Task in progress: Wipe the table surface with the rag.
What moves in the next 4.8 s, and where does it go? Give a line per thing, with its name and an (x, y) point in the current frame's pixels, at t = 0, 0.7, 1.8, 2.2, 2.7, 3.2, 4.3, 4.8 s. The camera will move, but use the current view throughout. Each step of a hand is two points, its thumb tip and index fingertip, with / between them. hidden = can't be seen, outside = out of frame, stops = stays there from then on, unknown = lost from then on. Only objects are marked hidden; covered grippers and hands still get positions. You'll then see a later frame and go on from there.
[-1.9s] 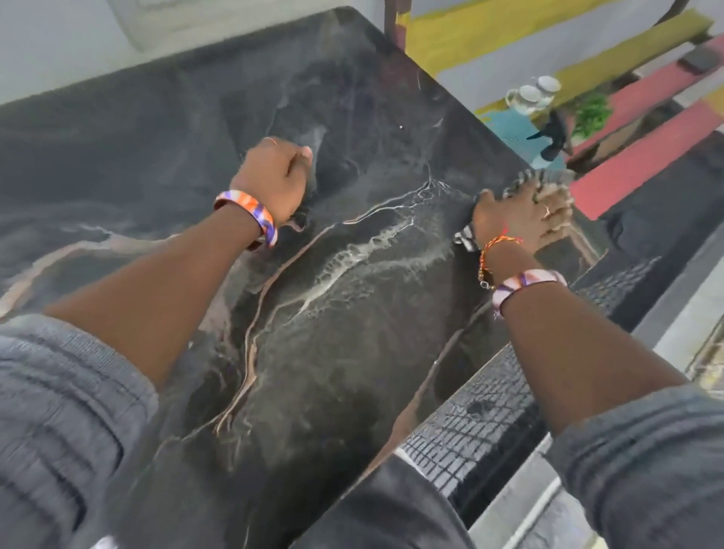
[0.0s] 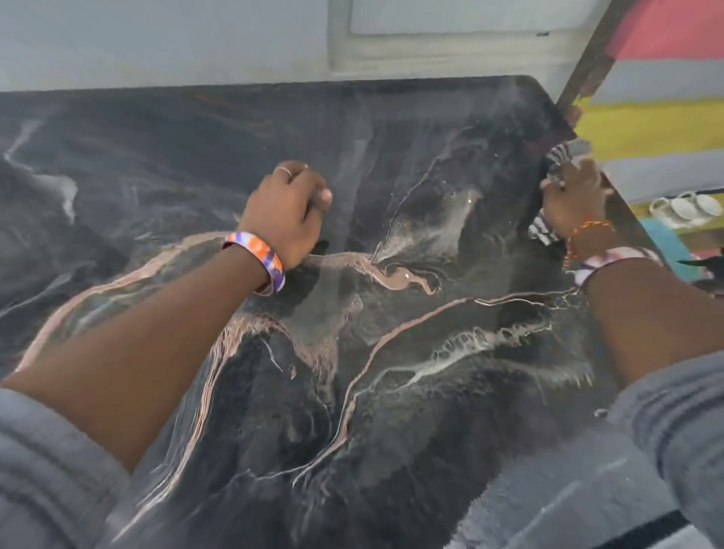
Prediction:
black-and-white checkered rag: (560, 181) (412, 235) (218, 440) (630, 423) outside (244, 476) outside outside
left hand: (320, 191)/(315, 185) (278, 183)/(283, 193) (94, 317)/(112, 299) (191, 380)/(193, 352) outside outside outside outside
right hand: (535, 181)/(540, 172) (441, 264)/(442, 233) (187, 409)/(169, 371) (628, 447)/(626, 403) outside (230, 502)/(248, 447) outside outside

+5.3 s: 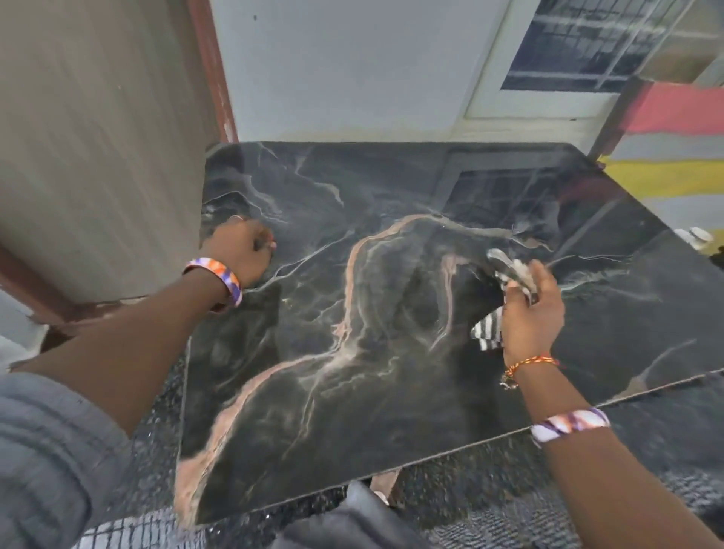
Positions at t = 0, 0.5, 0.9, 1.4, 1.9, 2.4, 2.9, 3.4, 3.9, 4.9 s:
black-and-white checkered rag: (505, 292) (507, 187) (346, 191) (529, 189) (436, 156) (471, 175) (417, 201) (427, 258) (241, 270) (396, 165)
left hand: (270, 244)/(269, 242) (373, 186)/(370, 180) (313, 185)/(310, 171) (409, 179)/(409, 168) (372, 186)/(371, 175) (371, 189)/(362, 169) (321, 223)/(317, 202) (235, 246)/(236, 234) (147, 315)/(157, 306) (223, 205)/(226, 202)
right hand: (510, 286)/(521, 266) (499, 189)/(516, 175) (353, 177)/(341, 170) (551, 176)/(557, 172) (433, 166)/(432, 152) (484, 173)/(477, 152) (428, 225)/(419, 207) (434, 266)/(430, 243) (262, 305)/(240, 270) (386, 174)/(394, 160)

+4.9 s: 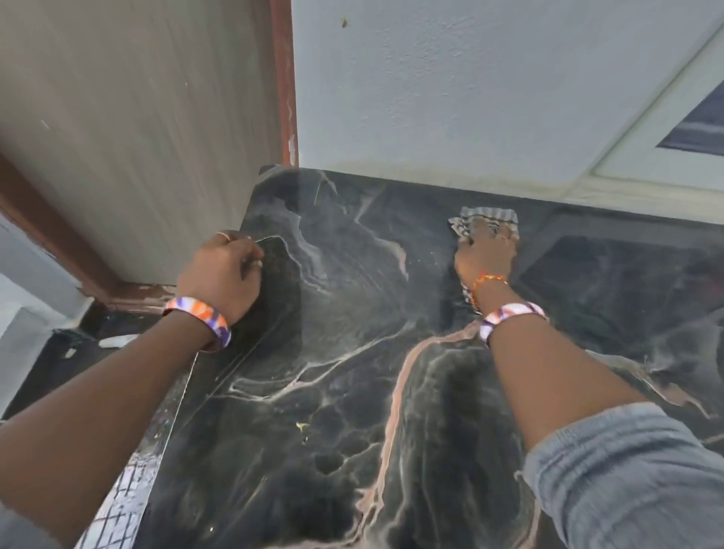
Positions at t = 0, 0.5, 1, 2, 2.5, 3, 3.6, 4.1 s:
black-and-white checkered rag: (482, 229) (303, 229) (423, 199) (197, 418) outside outside outside (306, 347)
left hand: (250, 260)/(255, 254) (181, 268)/(195, 265) (197, 277)/(210, 275) (165, 451)/(193, 387) outside outside (351, 514)/(361, 540) (160, 406)/(177, 383)
right hand: (466, 240)/(481, 220) (318, 229)/(305, 197) (409, 216)/(423, 197) (214, 461)/(214, 399) outside outside outside/(380, 516) (331, 374)/(332, 333)

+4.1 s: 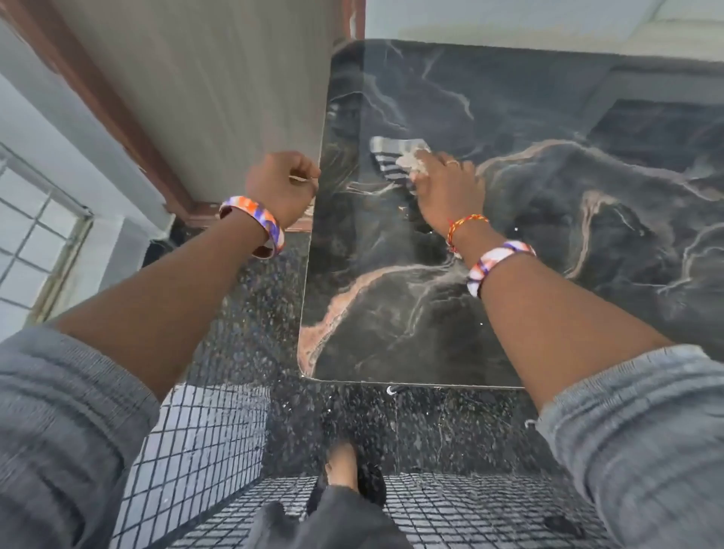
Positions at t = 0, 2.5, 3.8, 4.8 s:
black-and-white checkered rag: (399, 160) outside outside (721, 77)
left hand: (312, 180)/(316, 174) (459, 199)/(472, 196) (529, 278)/(537, 267) (624, 132)/(628, 131)
right hand: (421, 175)/(418, 151) outside outside (704, 107)/(694, 83)

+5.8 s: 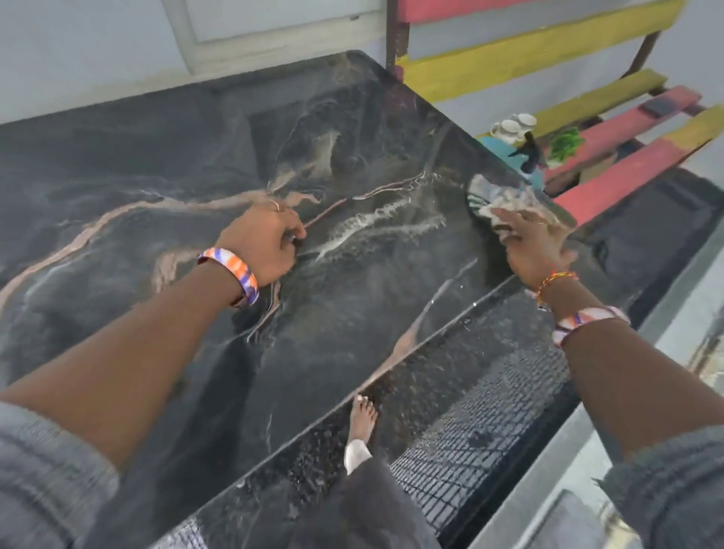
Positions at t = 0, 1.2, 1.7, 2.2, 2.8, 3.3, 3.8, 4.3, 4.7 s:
black-and-white checkered rag: (507, 203) hidden (304, 235) outside outside outside (516, 402) (558, 355) (606, 294)
left hand: (280, 240)/(297, 234) (262, 288)/(281, 275) (99, 393)/(128, 362) outside outside outside (509, 399)/(516, 402) (628, 328)/(594, 315) (641, 250)/(612, 260)

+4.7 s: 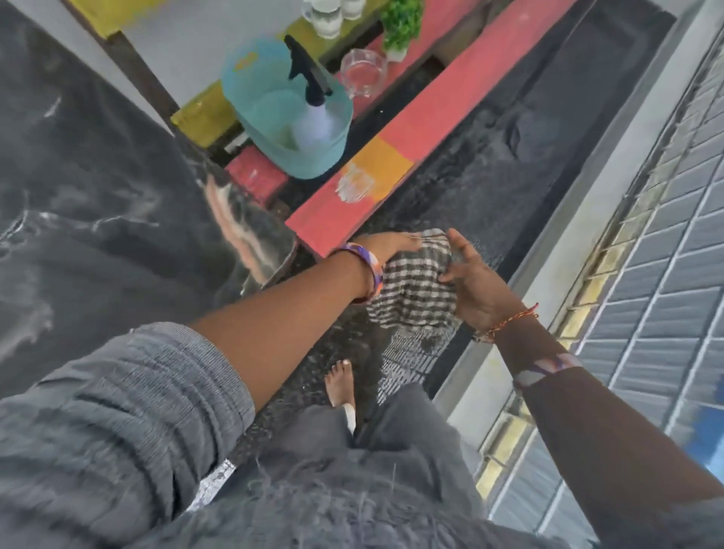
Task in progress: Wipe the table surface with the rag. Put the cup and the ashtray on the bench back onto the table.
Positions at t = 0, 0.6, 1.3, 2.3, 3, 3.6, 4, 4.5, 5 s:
black-and-white checkered rag: (416, 283) (431, 97) (273, 86) hidden hidden (279, 93) (279, 93) hidden hidden
white ceramic cup: (325, 16) (325, 16) (325, 16) (325, 16) (331, 14) outside outside outside outside
white ceramic cup: (352, 7) (352, 7) (352, 7) (352, 7) outside outside outside outside outside
left hand: (426, 237)/(410, 243) (423, 95)/(407, 93) (258, 90)/(239, 87) (327, 17)/(318, 26) (324, 18)/outside outside outside outside outside
right hand: (435, 280)/(435, 230) (437, 95)/(437, 89) (283, 61)/(270, 48) outside outside outside outside outside outside

